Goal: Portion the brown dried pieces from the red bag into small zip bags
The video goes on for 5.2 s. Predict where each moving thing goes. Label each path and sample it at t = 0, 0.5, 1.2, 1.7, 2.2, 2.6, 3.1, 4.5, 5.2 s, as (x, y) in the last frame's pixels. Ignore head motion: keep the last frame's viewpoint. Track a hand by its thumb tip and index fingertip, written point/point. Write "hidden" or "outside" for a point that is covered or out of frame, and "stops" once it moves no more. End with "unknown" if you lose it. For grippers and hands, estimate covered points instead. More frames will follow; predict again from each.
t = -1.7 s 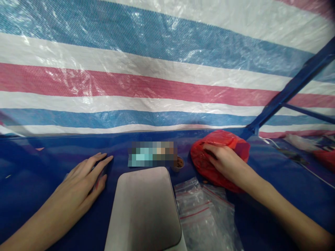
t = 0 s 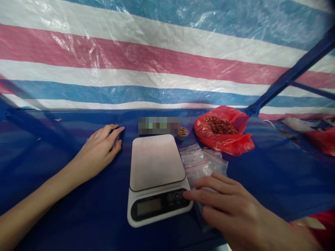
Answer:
small clear plastic cup: (182, 133) (182, 133) (182, 133) (182, 133) (183, 131) (164, 148) (159, 156) stops
portion of brown dried pieces: (183, 131) (183, 131) (183, 131) (183, 131) (183, 130) (163, 145) (159, 152) stops
left hand: (122, 141)/(124, 129) (121, 140)/(124, 128) (122, 140)/(124, 129) (121, 140)/(125, 129) (121, 139)/(125, 128) (121, 140)/(124, 129) (127, 143)/(126, 129) (125, 147)/(123, 130) (133, 159)/(133, 138)
right hand: (211, 208)/(205, 229) (199, 216)/(198, 235) (210, 214)/(198, 226) (206, 137)/(195, 140) (180, 136)/(179, 119) (162, 153)/(156, 124) (200, 155)/(198, 150) (171, 154)/(168, 138) (164, 162)/(161, 142)

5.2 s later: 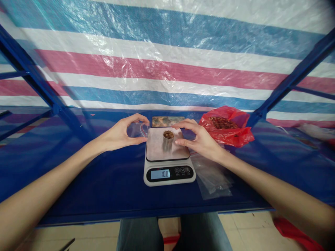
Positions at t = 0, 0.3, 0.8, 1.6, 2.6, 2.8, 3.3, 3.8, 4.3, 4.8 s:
small clear plastic cup: (168, 138) (169, 137) (167, 130) (156, 127) (139, 112) (144, 108) (192, 125) (192, 127) stops
small clear zip bag: (138, 130) (140, 132) (141, 131) (142, 131) (134, 122) (133, 121) (133, 124) (137, 130) (171, 84) (168, 87)
portion of brown dried pieces: (168, 135) (169, 135) (167, 128) (153, 127) (132, 122) (132, 123) (133, 128) (135, 131) (170, 87) (168, 89)
left hand: (149, 138)/(149, 125) (150, 141)/(150, 127) (151, 140)/(154, 124) (151, 137)/(150, 124) (150, 128)/(146, 120) (149, 127)/(146, 118) (141, 113)/(138, 117) (138, 107)/(134, 118) (172, 52)/(163, 74) (170, 65)/(164, 79)
right hand: (173, 142)/(170, 128) (170, 142)/(168, 129) (166, 136)/(165, 126) (154, 134)/(149, 127) (139, 117)/(133, 107) (143, 110)/(143, 100) (190, 122)/(194, 123) (189, 117)/(189, 126) (175, 68)/(178, 82) (178, 72)/(177, 83)

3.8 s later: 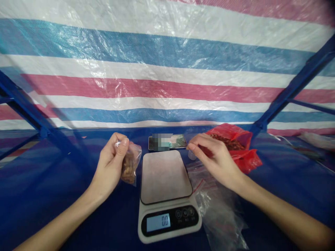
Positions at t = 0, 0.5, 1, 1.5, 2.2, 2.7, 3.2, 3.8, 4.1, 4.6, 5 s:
small clear zip bag: (130, 162) (168, 113) (165, 112) (168, 115) (167, 116) (173, 120) (172, 122) (174, 127) (173, 129) (162, 125) (140, 131)
portion of brown dried pieces: (128, 167) (166, 117) (164, 116) (167, 119) (166, 121) (173, 125) (171, 126) (174, 129) (173, 132) (162, 129) (140, 137)
left hand: (131, 138)/(127, 149) (166, 83)/(158, 103) (165, 92)/(159, 104) (162, 99)/(162, 106) (162, 101)/(160, 109) (170, 105)/(167, 114) (168, 105)/(164, 116) (174, 108)/(170, 119) (177, 110)/(170, 118) (171, 107)/(165, 111) (141, 115)/(140, 119)
right hand: (189, 146)/(189, 154) (171, 96)/(175, 109) (174, 98)/(174, 109) (176, 102)/(179, 110) (173, 102)/(176, 111) (171, 103)/(172, 112) (171, 106)/(175, 114) (169, 107)/(175, 115) (169, 106)/(173, 117) (169, 107)/(169, 115) (197, 126)/(189, 128)

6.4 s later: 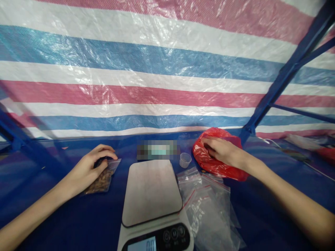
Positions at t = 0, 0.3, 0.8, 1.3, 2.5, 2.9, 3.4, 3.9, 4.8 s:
right hand: (209, 149)/(202, 149) (211, 141)/(205, 147) (188, 145)/(187, 148) (180, 150)/(181, 147) (184, 149)/(183, 145) (184, 148)/(184, 144) (183, 152)/(182, 150) (187, 155)/(182, 155) (202, 169)/(203, 172)

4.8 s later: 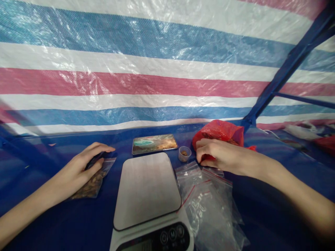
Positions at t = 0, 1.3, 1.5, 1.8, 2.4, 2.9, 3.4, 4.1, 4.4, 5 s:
right hand: (201, 163)/(202, 166) (215, 142)/(208, 138) (211, 143)/(202, 136) (216, 134)/(210, 138) (184, 148)/(180, 148) (185, 148)/(182, 153) (207, 160)/(209, 165) (213, 163)/(209, 167) (215, 165)/(212, 168) (192, 151)/(194, 153)

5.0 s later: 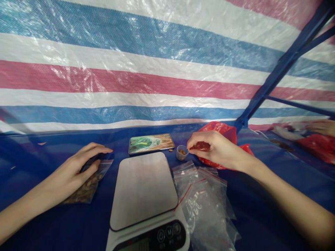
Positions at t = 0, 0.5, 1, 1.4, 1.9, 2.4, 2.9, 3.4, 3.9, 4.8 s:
right hand: (188, 150)/(190, 153) (177, 154)/(172, 153) (173, 161)/(168, 159) (173, 156)/(168, 158) (187, 142)/(184, 145) (212, 138)/(208, 137) (213, 130)/(208, 132) (184, 145)/(182, 145) (181, 150)/(177, 150) (214, 137)/(205, 140)

